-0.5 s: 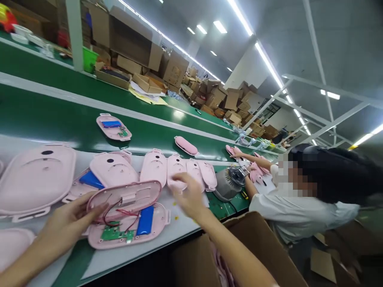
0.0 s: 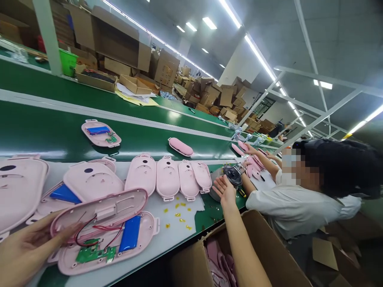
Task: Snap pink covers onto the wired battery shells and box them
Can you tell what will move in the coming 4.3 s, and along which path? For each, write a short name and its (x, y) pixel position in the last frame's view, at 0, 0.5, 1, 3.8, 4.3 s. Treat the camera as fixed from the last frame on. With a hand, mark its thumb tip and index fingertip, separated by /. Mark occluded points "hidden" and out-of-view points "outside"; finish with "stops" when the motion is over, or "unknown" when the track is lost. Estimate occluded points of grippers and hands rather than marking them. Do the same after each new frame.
pink cover with red wires: (112, 214) (113, 218) (114, 221) (91, 216) (121, 203)
right hand: (225, 176)/(221, 179) (198, 187)/(199, 190) (82, 225)/(85, 228) (232, 174)/(232, 174) (81, 240)/(85, 246)

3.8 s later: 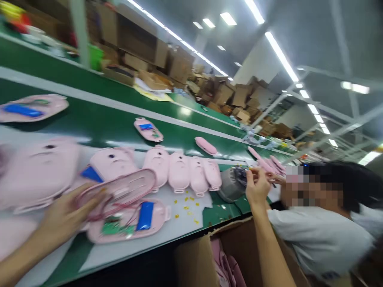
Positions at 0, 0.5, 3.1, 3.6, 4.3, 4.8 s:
pink cover with red wires: (117, 192) (140, 185) (200, 144) stops
pink shell with battery and circuit board: (148, 130) (148, 130) (134, 213) (134, 218) (133, 226) (126, 230)
pink cover with red wires: hidden hidden hidden hidden (210, 207) (111, 211)
left hand: (116, 186)/(115, 188) (112, 194)/(115, 182) unknown
right hand: (247, 171)/(246, 172) (112, 209)/(114, 215) (156, 197)/(149, 193) (239, 261)/(239, 257) (207, 225)/(207, 218) (101, 226)/(121, 209)

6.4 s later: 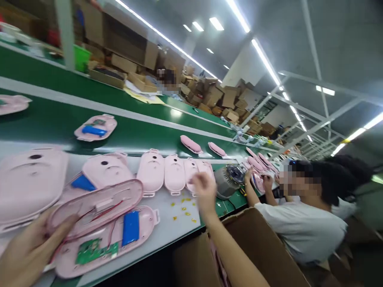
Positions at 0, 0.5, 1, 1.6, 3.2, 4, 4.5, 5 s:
pink cover with red wires: hidden hidden (108, 210) (84, 231) hidden (95, 220) (94, 217) (88, 223)
right hand: (194, 181)/(193, 180) (245, 178)/(243, 182) (218, 178)/(219, 178) (84, 219)/(83, 221) (208, 190)/(208, 187) (74, 248)/(68, 253) (64, 256)/(66, 260) (62, 257)/(65, 260)

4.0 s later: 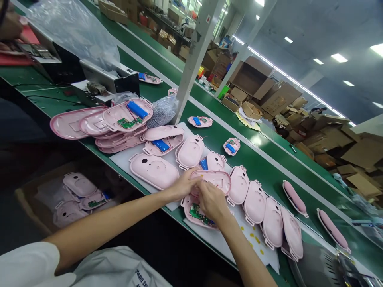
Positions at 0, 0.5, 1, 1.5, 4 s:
pink cover with red wires: (211, 183) (210, 180) (208, 181) (206, 183) (286, 179)
pink shell with battery and circuit board: (232, 146) (232, 146) (232, 146) (232, 146) (210, 200)
left hand: (205, 178)/(206, 173) (202, 177)/(203, 171) (201, 178)/(204, 173) (195, 189)/(201, 178) (215, 198)/(208, 194)
right hand: (203, 189)/(198, 189) (199, 189)/(196, 192) (199, 189)/(197, 192) (195, 188)/(200, 194) outside

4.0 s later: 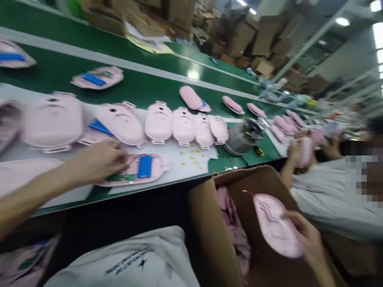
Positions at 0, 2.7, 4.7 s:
pink shell with battery and circuit board: (132, 170) (133, 182) (133, 182)
pink cover with red wires: (277, 225) (111, 152) (118, 150)
left hand: (132, 165)/(124, 167) (94, 155)/(99, 151) (94, 158)/(102, 156)
right hand: (288, 226)/(287, 222) (205, 137)/(208, 140) unknown

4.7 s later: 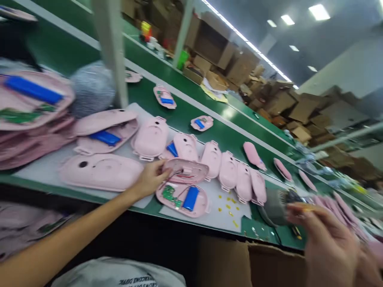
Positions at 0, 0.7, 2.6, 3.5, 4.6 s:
pink shell with battery and circuit board: (183, 198) (183, 198) (183, 198) (183, 198) (177, 208)
pink cover with red wires: (184, 170) (167, 174) (191, 170) (173, 167) (177, 197)
left hand: (170, 171)/(170, 169) (167, 174)/(171, 172) (179, 167)/(176, 161) (163, 169)/(170, 163) (154, 199)/(176, 189)

